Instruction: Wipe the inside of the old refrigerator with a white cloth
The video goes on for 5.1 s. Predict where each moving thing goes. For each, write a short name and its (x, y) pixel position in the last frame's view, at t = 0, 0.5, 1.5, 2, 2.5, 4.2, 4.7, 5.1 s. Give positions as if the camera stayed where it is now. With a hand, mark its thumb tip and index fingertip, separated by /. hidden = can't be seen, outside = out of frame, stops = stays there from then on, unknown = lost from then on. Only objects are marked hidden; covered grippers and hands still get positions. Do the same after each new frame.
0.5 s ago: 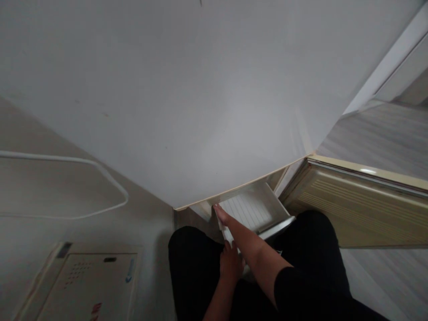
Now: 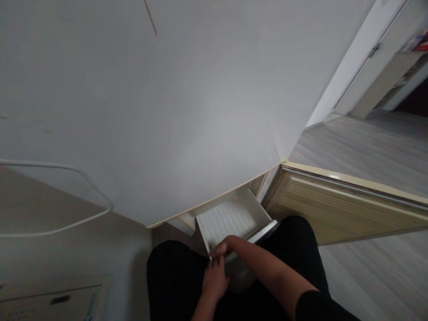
white cloth: (214, 246) (250, 223) hidden hidden (230, 258) hidden (260, 236) (255, 233)
white plastic freezer drawer: (234, 224) (232, 223) (231, 225) (231, 224) (232, 221) (230, 221) (229, 212) (224, 203)
left hand: (226, 275)/(222, 255) (228, 273)/(222, 259) (227, 271)/(223, 259) (227, 268)/(224, 257) (212, 259)/(213, 248) (241, 241)/(244, 243) (232, 209)/(235, 209) (231, 205)/(233, 204)
right hand: (215, 258)/(216, 261) (254, 215)/(257, 217) unknown

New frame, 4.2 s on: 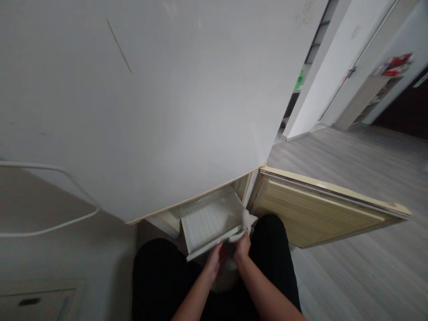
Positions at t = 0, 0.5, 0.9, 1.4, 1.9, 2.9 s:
white cloth: hidden (239, 237) (235, 235) (221, 229) (219, 245) (211, 252)
white plastic freezer drawer: (213, 224) (213, 215) (208, 206) stops
left hand: (222, 243)/(225, 245) (215, 211)/(219, 212) (214, 207)/(216, 207) (224, 236)/(224, 237) (219, 242)/(218, 237) unknown

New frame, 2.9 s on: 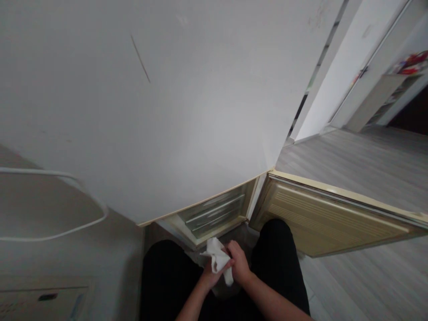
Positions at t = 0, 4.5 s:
white cloth: (218, 257) (251, 245)
right hand: (225, 251)/(224, 256) (266, 242)/(260, 243)

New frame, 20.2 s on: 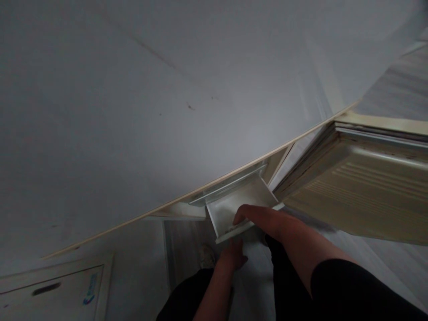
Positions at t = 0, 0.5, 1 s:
left hand: (246, 261)/(241, 240) (242, 259)/(240, 241) (238, 245)/(234, 230)

